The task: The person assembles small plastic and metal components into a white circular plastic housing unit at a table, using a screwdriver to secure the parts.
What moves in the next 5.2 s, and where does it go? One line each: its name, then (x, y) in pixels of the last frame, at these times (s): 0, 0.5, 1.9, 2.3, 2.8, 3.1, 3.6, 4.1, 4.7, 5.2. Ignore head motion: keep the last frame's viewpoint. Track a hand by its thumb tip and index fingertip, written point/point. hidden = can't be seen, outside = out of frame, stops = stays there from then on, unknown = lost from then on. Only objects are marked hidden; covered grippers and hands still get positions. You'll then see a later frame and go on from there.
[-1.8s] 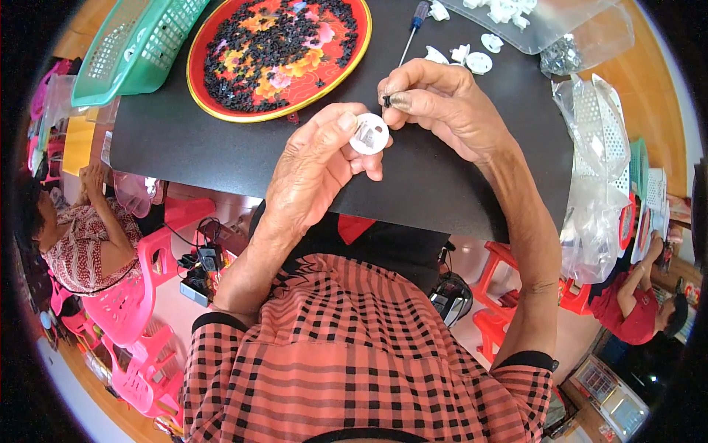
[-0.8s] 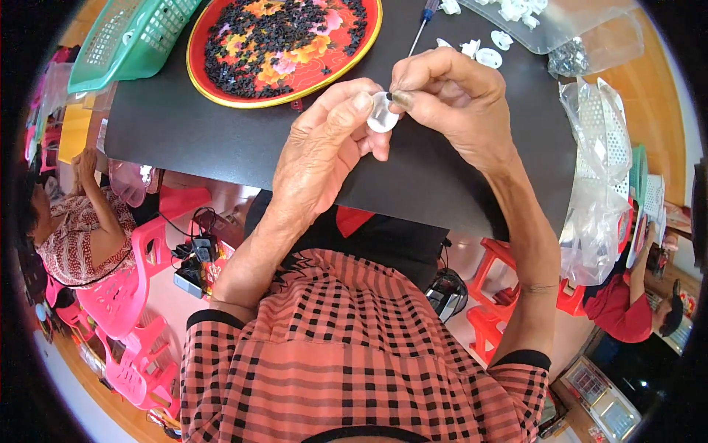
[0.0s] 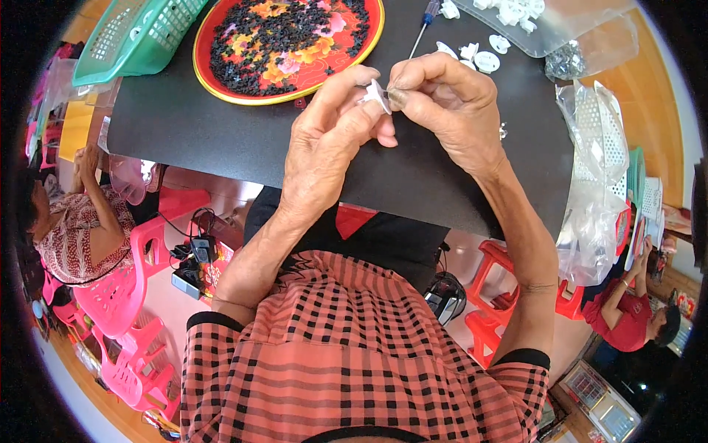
white round plastic housing: (376, 96) (374, 98) (380, 103) (377, 106) (375, 106) (369, 105) (372, 101) (372, 105) (370, 107) (367, 108)
small black plastic piece: (386, 93) (381, 95) (379, 93) (375, 94) (373, 95) (372, 94) (370, 93) (369, 97) (370, 100) (366, 103)
left hand: (378, 107)/(378, 77) (381, 111)/(386, 80) (354, 94)/(392, 88) (354, 98)/(382, 86) (350, 92)/(386, 83) (345, 94)/(383, 85) (342, 87)/(382, 79) (344, 94)/(380, 84) (343, 94)/(378, 85) (340, 93)/(382, 90)
right hand: (398, 98)/(398, 84) (392, 98)/(392, 85) (388, 94)/(392, 81) (389, 98)/(390, 89) (388, 100)/(386, 86) (389, 108)/(381, 87) (385, 117)/(375, 84) (379, 121)/(376, 90) (385, 125)/(380, 95) (385, 128)/(378, 104)

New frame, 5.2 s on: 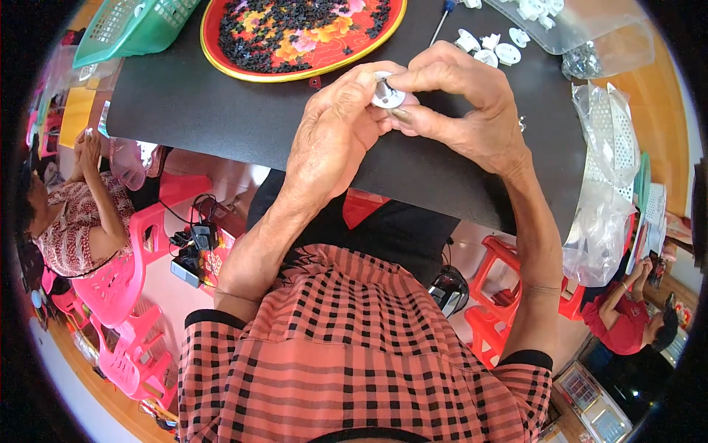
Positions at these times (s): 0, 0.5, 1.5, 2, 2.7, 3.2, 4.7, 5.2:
white round plastic housing: (387, 91) (394, 96) (387, 90) (400, 90) (390, 87) outside hidden hidden
white round plastic housing: (508, 53) (508, 53) (508, 53) (508, 53) (508, 53) (508, 53) (506, 65) (441, 82)
left hand: (360, 72)/(403, 73) (370, 75)/(407, 75) (365, 72)/(407, 70) (379, 76)/(410, 69) (367, 75)/(402, 73) outside (420, 116)/(428, 110) (419, 81)/(429, 71)
right hand: (406, 113)/(400, 87) (410, 115)/(408, 83) (409, 103)/(404, 83) (438, 63)/(439, 48) (409, 95)/(405, 77) (438, 73)/(438, 60) (504, 73)/(505, 55) (450, 99)/(456, 76)

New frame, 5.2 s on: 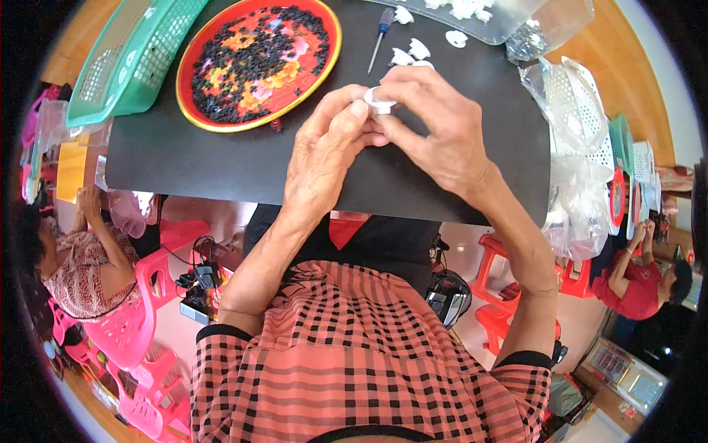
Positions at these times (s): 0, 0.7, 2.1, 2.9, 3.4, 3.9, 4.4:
white round plastic housing: (379, 102) (365, 113) (360, 116) (362, 115) (360, 118) (353, 117) (353, 118)
left hand: (356, 107)/(369, 94) (342, 110)/(350, 94) (335, 104)/(354, 99) (340, 111)/(354, 105) (335, 111)/(349, 105) (325, 109)/(342, 102) (325, 110)/(343, 101)
right hand: (390, 115)/(388, 94) (371, 132)/(358, 98) (366, 135)/(361, 94) (361, 136)/(361, 91) (381, 128)/(376, 90) (470, 118)/(461, 106) (466, 115)/(458, 105)

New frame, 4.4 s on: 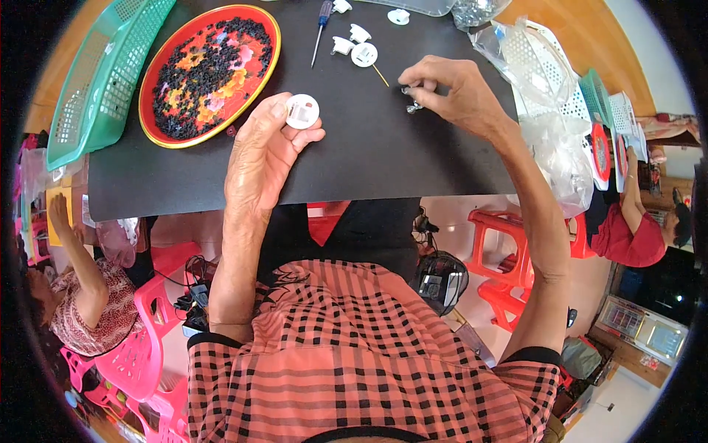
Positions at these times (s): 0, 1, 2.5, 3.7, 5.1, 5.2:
small metal clip: (405, 90) (300, 108) (300, 116) (304, 113) (304, 120) (304, 121)
left hand: (273, 109)/(291, 97) (282, 106)/(298, 99) (271, 103)/(303, 103) stops
right hand: (419, 89)/(410, 80) (313, 116)/(312, 104) (319, 119)/(300, 102) (323, 115)/(315, 103) (321, 117)/(306, 111) (320, 118)/(306, 111)

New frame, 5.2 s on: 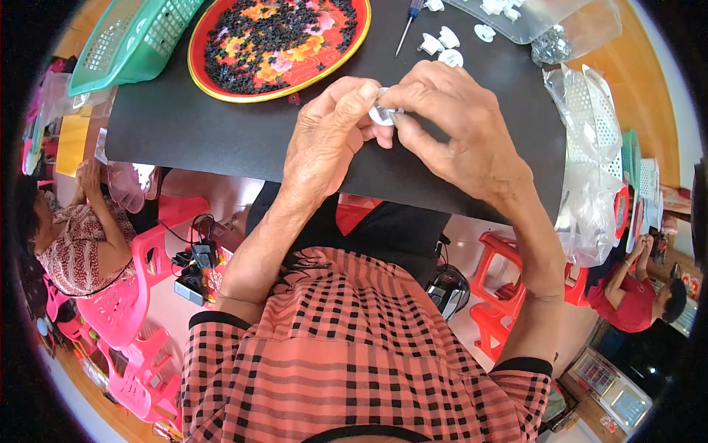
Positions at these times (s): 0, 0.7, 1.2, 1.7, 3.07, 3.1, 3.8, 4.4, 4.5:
white round plastic housing: (383, 109) (385, 107) (394, 121) (375, 114) (409, 126) (409, 127) (413, 133) stops
small metal clip: (386, 111) (386, 102) hidden hidden (406, 128) (406, 129) (412, 137) stops
left hand: (366, 85)/(386, 95) (367, 86)/(385, 91) (384, 93)/(398, 98) (365, 84)/(383, 94) (395, 103)/(412, 117) (397, 104)/(413, 119) (407, 112)/(420, 127) stops
right hand: (404, 113)/(392, 102) (410, 111)/(401, 97) (415, 129)/(409, 111) (392, 126)/(385, 103) (349, 46)/(346, 39) (341, 50)/(340, 43) (323, 45)/(325, 43) (324, 61)/(315, 59) (326, 62)/(317, 58)

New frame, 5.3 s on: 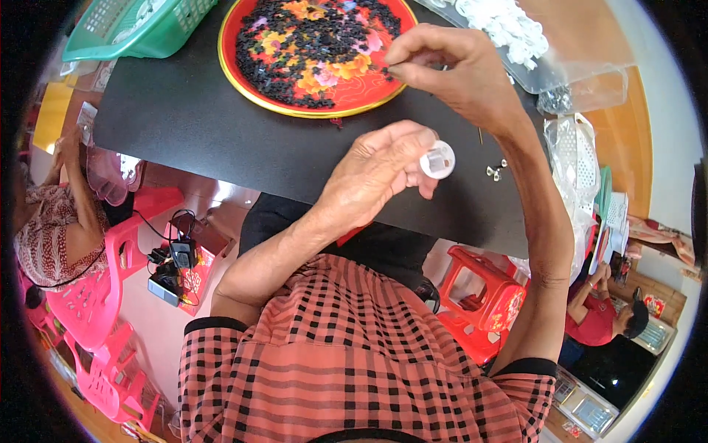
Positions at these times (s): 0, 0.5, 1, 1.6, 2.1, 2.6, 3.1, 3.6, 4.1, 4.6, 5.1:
white round plastic housing: (437, 159) (424, 142) (430, 137) (426, 137) (426, 136) (423, 135) (425, 139) stops
small metal clip: (435, 161) (422, 143) (427, 139) (424, 139) (424, 137) (421, 137) (422, 140) stops
small black plastic piece: (385, 70) (415, 123) (418, 114) (415, 111) (420, 115) (415, 119) (412, 118) (415, 123) (411, 123) stops
left hand: (420, 131)/(439, 144) (408, 117)/(428, 122) (410, 123)/(429, 120) (405, 120)/(429, 130) (405, 117)/(428, 130) (403, 114)/(431, 128) (409, 121)/(433, 130) (413, 127)/(434, 139) (415, 125)/(435, 135) (411, 124)/(434, 128) (412, 125)/(431, 119)
right hand: (400, 70)/(394, 61) (436, 135)/(438, 125) (439, 127)/(439, 115) (431, 126)/(434, 115) (437, 125)/(443, 109) (437, 132)/(441, 127) (433, 133)/(439, 121) (441, 134)/(443, 127) (437, 137)/(442, 129) (426, 158)/(432, 133) (430, 154)/(443, 130)

